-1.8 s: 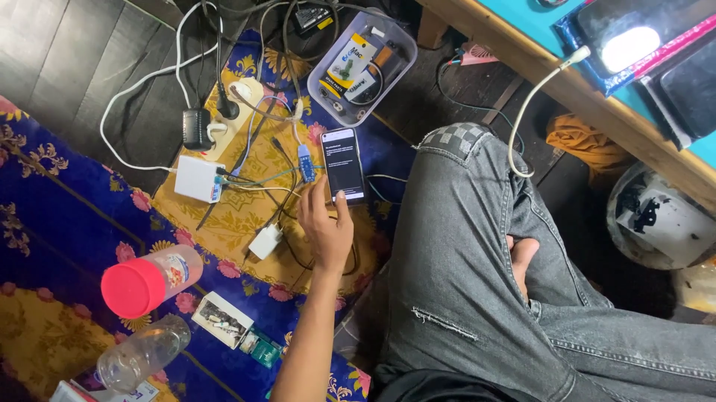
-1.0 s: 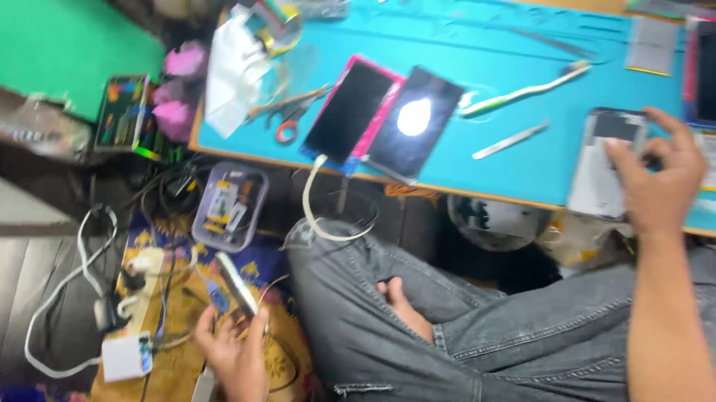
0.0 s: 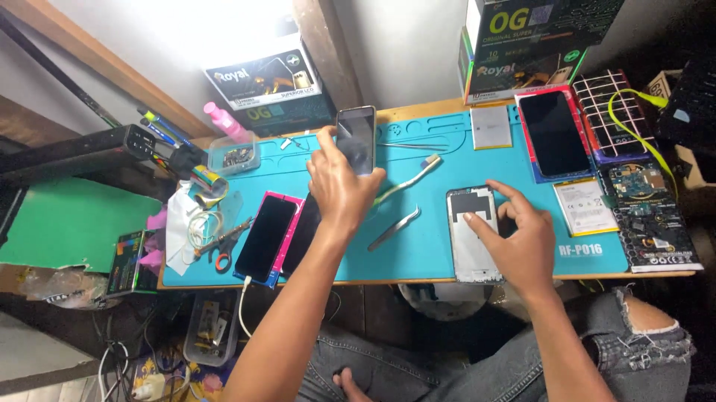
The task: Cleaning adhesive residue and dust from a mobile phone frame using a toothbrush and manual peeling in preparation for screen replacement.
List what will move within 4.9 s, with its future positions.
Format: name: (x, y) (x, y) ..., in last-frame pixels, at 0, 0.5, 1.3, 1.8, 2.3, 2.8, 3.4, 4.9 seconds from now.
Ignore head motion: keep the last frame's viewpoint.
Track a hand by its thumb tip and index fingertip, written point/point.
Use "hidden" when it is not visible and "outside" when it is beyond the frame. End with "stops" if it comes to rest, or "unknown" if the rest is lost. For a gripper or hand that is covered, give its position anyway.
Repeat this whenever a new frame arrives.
curved metal tweezers: (394, 229) (394, 229) (412, 247) (427, 242) (425, 227) (418, 258) (423, 267) (419, 259)
silver and black phone frame: (474, 233) (473, 234) (470, 231) (467, 230) (467, 230) (470, 225) (467, 222) (464, 219)
left hand: (375, 176)/(336, 131) (377, 175)/(341, 140) (419, 244)/(420, 244) (438, 236)/(435, 241) (437, 221)/(434, 224) (434, 251)/(433, 259) (436, 262)/(436, 266) (434, 256)/(433, 259)
right hand: (471, 219)/(490, 182) (471, 219)/(487, 183) (468, 212)/(475, 186) (468, 208)/(478, 184) (465, 207)/(476, 181) (466, 204)/(476, 181) (464, 199)/(476, 178) (455, 199)/(469, 170)

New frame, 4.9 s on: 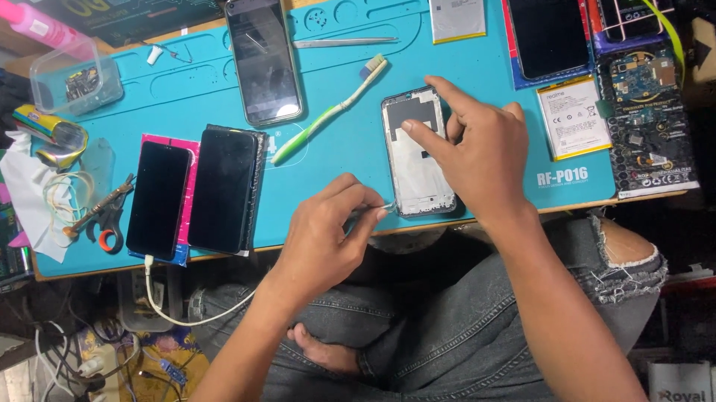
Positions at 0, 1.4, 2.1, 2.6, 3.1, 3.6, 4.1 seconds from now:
curved metal tweezers: (364, 212) (360, 208) (359, 204) (299, 175) (223, 69) (212, 68) (217, 114)
left hand: (381, 210)/(379, 214) (378, 204)/(378, 209) (378, 199)/(377, 205) (322, 162)/(320, 148) (216, 83)/(219, 16) (210, 89)/(207, 14) (214, 126)/(215, 57)

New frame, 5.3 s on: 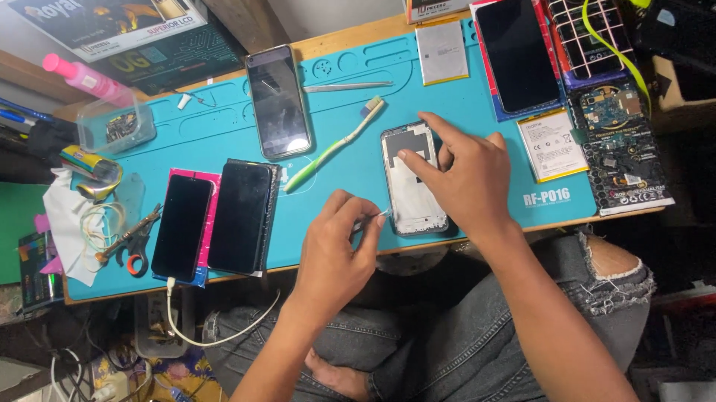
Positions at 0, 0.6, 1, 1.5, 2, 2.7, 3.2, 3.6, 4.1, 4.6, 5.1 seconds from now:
curved metal tweezers: (365, 221) (363, 213) (363, 205) (316, 201) (226, 115) (241, 112) (247, 113) (236, 117) (228, 122) (227, 122) (263, 123)
left hand: (378, 217)/(378, 219) (378, 208)/(378, 210) (374, 205)/(376, 207) (327, 195)/(331, 194) (228, 115)/(249, 114) (240, 115)/(255, 104) (245, 117)/(262, 106) (233, 121)/(250, 107) (227, 127)/(242, 110) (225, 127)/(242, 110) (262, 128)/(276, 102)

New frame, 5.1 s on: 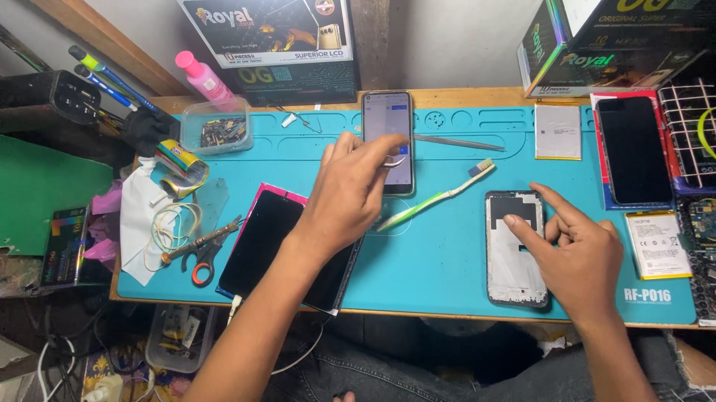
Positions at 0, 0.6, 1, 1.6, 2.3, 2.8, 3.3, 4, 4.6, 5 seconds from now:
curved metal tweezers: (385, 163) (383, 155) (361, 167) (362, 180) (374, 184) (372, 189) (373, 191) (375, 184) (394, 169) (389, 166)
left hand: (382, 167)/(405, 146) (382, 159)/(402, 124) (355, 174)/(377, 137) (358, 186)/(380, 148) (370, 187)/(394, 162) (365, 194)/(390, 164) (369, 196)/(390, 167) (369, 188)/(392, 158) (389, 173)/(412, 145) (386, 171)/(408, 144)

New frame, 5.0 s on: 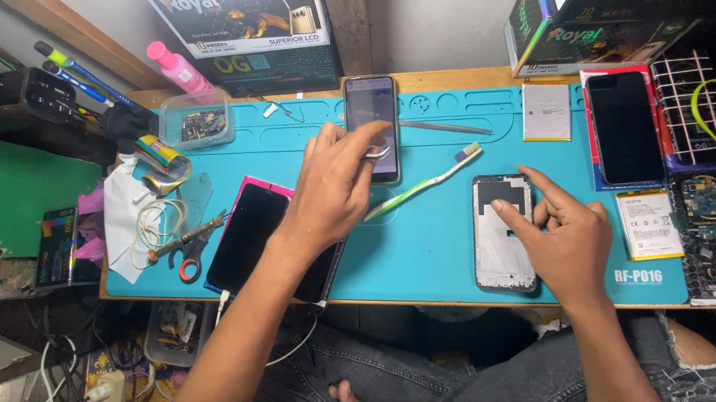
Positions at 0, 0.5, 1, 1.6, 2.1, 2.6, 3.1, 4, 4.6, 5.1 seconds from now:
curved metal tweezers: (371, 154) (339, 120) (344, 116) (348, 116) (348, 117) (349, 136) (351, 156) (376, 148) (346, 127) (347, 120)
left hand: (368, 159)/(390, 131) (337, 128)/(357, 100) (342, 121)/(362, 95) (343, 122)/(363, 95) (343, 123)/(364, 98) (348, 141)/(368, 113) (349, 162)/(372, 134) (371, 154)/(396, 128) (345, 130)/(362, 103) (346, 125)/(363, 98)

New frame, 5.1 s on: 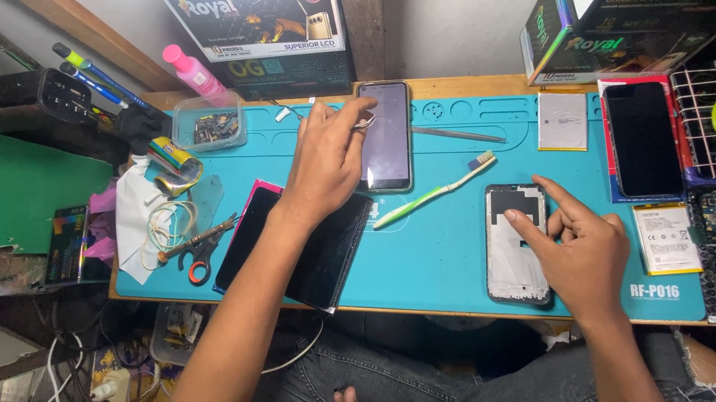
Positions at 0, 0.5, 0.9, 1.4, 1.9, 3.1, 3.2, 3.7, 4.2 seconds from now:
curved metal tweezers: (359, 126) (358, 128) (366, 150) (364, 160) (384, 158) (456, 304) (458, 303) (471, 316) (463, 306)
silver and black phone frame: (517, 243) (516, 243) (517, 241) (517, 243) (517, 243) (517, 244) (517, 243) (517, 242) (542, 242)
left hand: (358, 131)/(376, 105) (358, 132)/(376, 109) (366, 153)/(385, 126) (363, 165)/(383, 138) (379, 160)/(403, 137) (468, 304)/(475, 293) (474, 304)/(475, 298) (486, 314)/(485, 318) (478, 300)/(478, 302)
right hand: (513, 219)/(535, 178) (513, 219)/(534, 178) (513, 217)/(534, 178) (513, 218)/(534, 179) (512, 217)/(534, 178) (516, 214)/(534, 179) (516, 214)/(533, 182) (519, 217)/(540, 189) (546, 213)/(583, 193)

